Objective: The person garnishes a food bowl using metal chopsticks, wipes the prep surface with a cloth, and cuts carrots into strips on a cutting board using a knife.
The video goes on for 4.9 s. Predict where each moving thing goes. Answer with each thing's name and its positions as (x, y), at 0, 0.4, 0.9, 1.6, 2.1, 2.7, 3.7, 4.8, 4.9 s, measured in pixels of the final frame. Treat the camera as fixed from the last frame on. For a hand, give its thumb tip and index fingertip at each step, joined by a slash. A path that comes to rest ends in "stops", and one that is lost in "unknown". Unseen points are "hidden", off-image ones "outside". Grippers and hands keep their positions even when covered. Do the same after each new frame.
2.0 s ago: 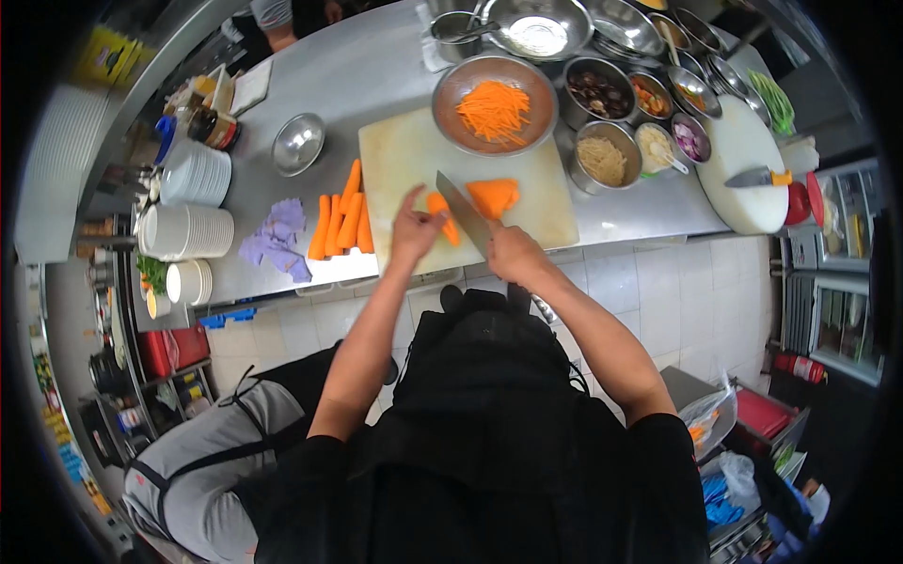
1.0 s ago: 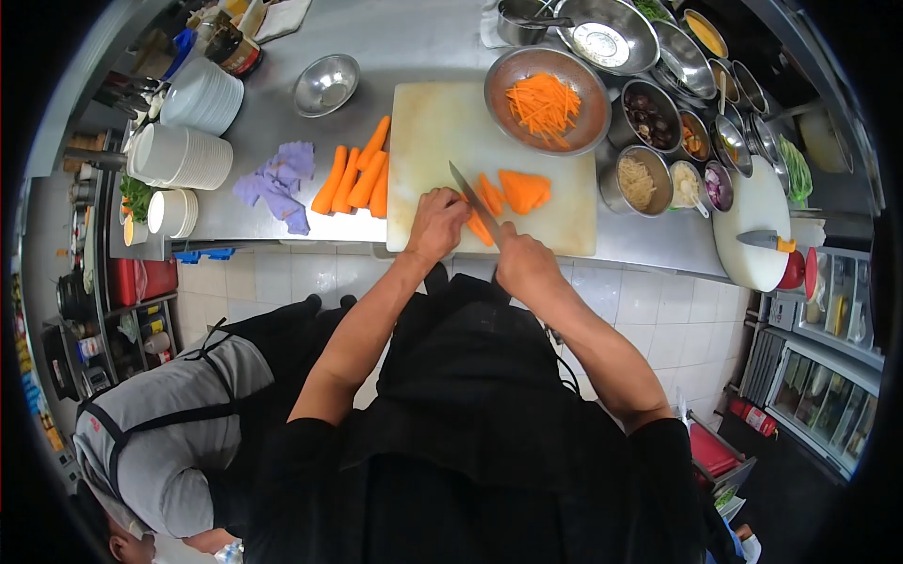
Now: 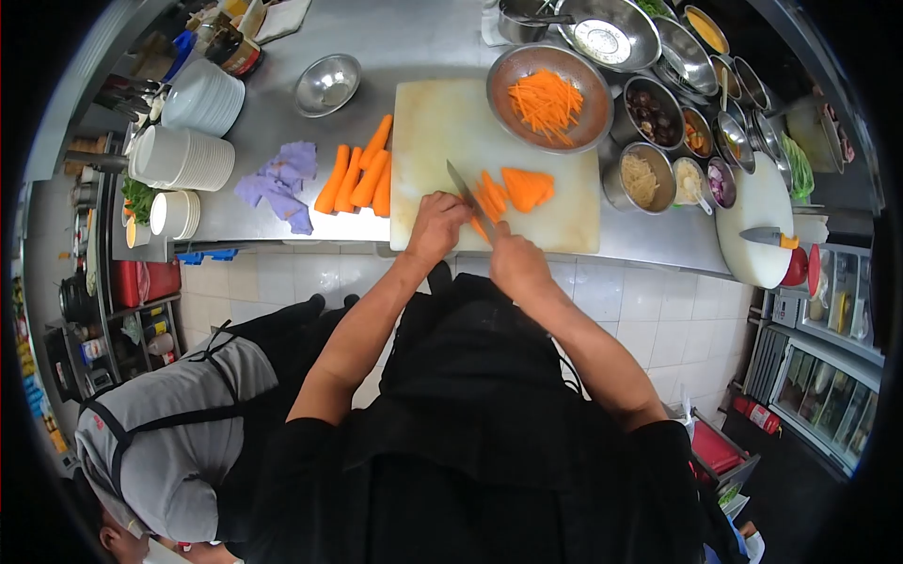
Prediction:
steel chef's knife: (473, 202) (472, 203) (474, 221) (473, 219) (502, 200) (483, 199) (480, 202) (470, 205) (472, 207)
carrot chunk: (521, 192) (521, 192) (521, 192) (519, 188) (468, 192) (476, 216) (478, 223) (469, 222) (470, 222)
left hand: (463, 214)/(469, 215) (461, 218)/(466, 217) (452, 182)/(458, 169) (515, 199)/(535, 187) (485, 190)/(472, 162) (464, 220)/(467, 197) (465, 209)/(469, 206) (460, 216)/(464, 215) (459, 215)/(464, 215)
right hand: (505, 249)/(506, 233) (503, 254)/(504, 237) (506, 261)/(506, 247) (496, 262)/(495, 251) (521, 242)/(523, 227) (515, 248)/(514, 234) (517, 248)/(516, 236) (506, 254)/(504, 242) (506, 253)/(504, 240)

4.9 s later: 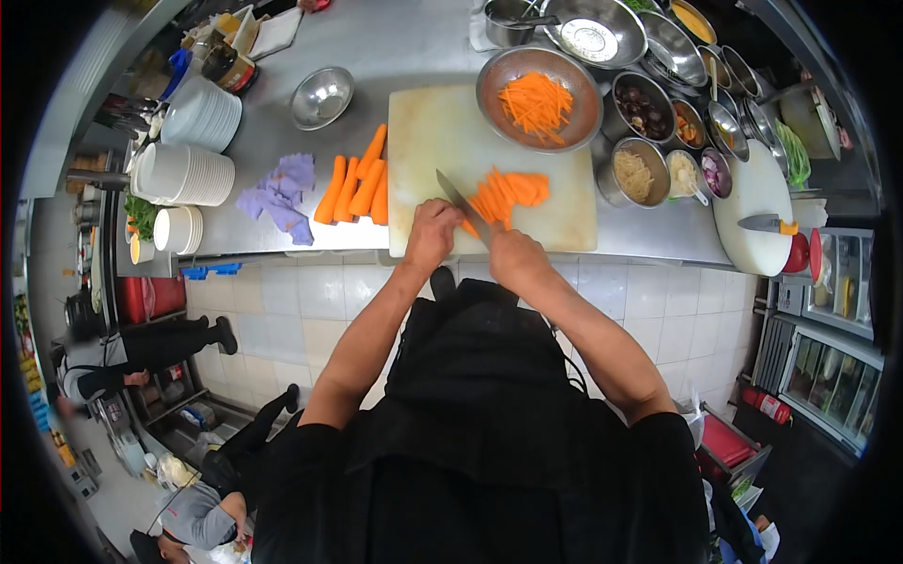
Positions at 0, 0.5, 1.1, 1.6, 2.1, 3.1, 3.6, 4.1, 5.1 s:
steel chef's knife: (467, 210) (465, 212) (463, 229) (474, 226) (490, 203) (469, 208) (469, 206) (462, 209) (456, 213)
carrot chunk: (523, 189) (523, 189) (523, 189) (523, 189) (460, 203) (465, 222) (467, 224) (464, 226) (459, 228)
left hand: (456, 220)/(460, 219) (453, 221)/(457, 220) (504, 184)/(518, 168) (523, 199)/(537, 188) (475, 205)/(458, 183) (457, 210)/(459, 208) (453, 213)/(457, 211) (452, 217)/(455, 216) (446, 222)/(450, 222)
right hand: (502, 254)/(500, 242) (498, 256)/(501, 243) (492, 260)/(488, 246) (493, 257)/(490, 247) (516, 240)/(518, 229) (508, 249)/(506, 241) (507, 248)/(505, 240) (502, 251)/(500, 241) (495, 253)/(494, 247)

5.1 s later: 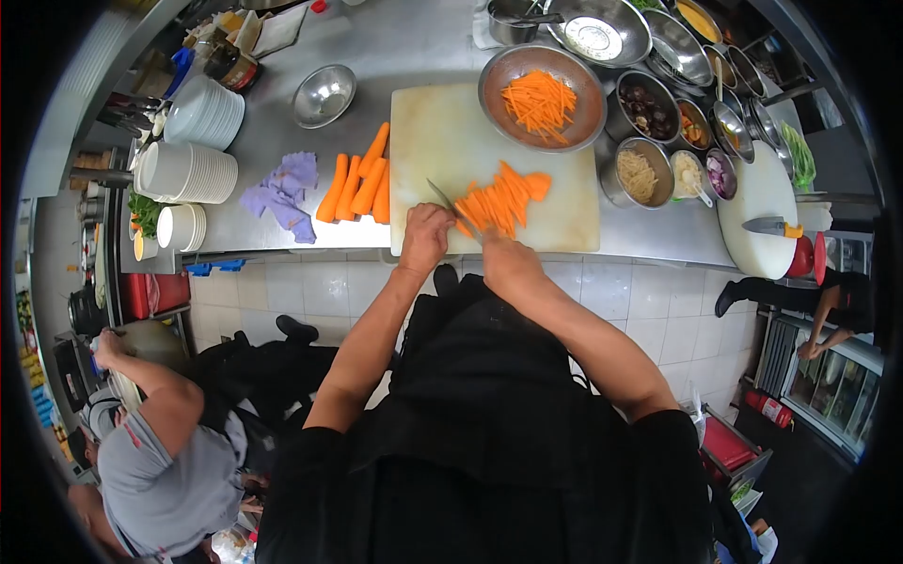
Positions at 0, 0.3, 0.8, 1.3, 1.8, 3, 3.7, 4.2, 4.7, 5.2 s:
steel chef's knife: (457, 213) (457, 214) (467, 212) (456, 216) (493, 228) (458, 206) (451, 205) (453, 212) stops
carrot chunk: (538, 186) (538, 186) (538, 186) (537, 182) (499, 180) (458, 219) (455, 221) (453, 224) (449, 225) hidden
pile of carrot slices: (495, 202) (495, 202) (495, 202) (495, 202) (516, 199) (501, 200) stops
left hand: (447, 221)/(452, 222) (446, 223)/(450, 223) (441, 217)/(445, 213) (534, 180)/(548, 167) (505, 191)/(513, 180) (452, 220)/(454, 217) (447, 219)/(449, 218) (446, 223)/(447, 222) stops

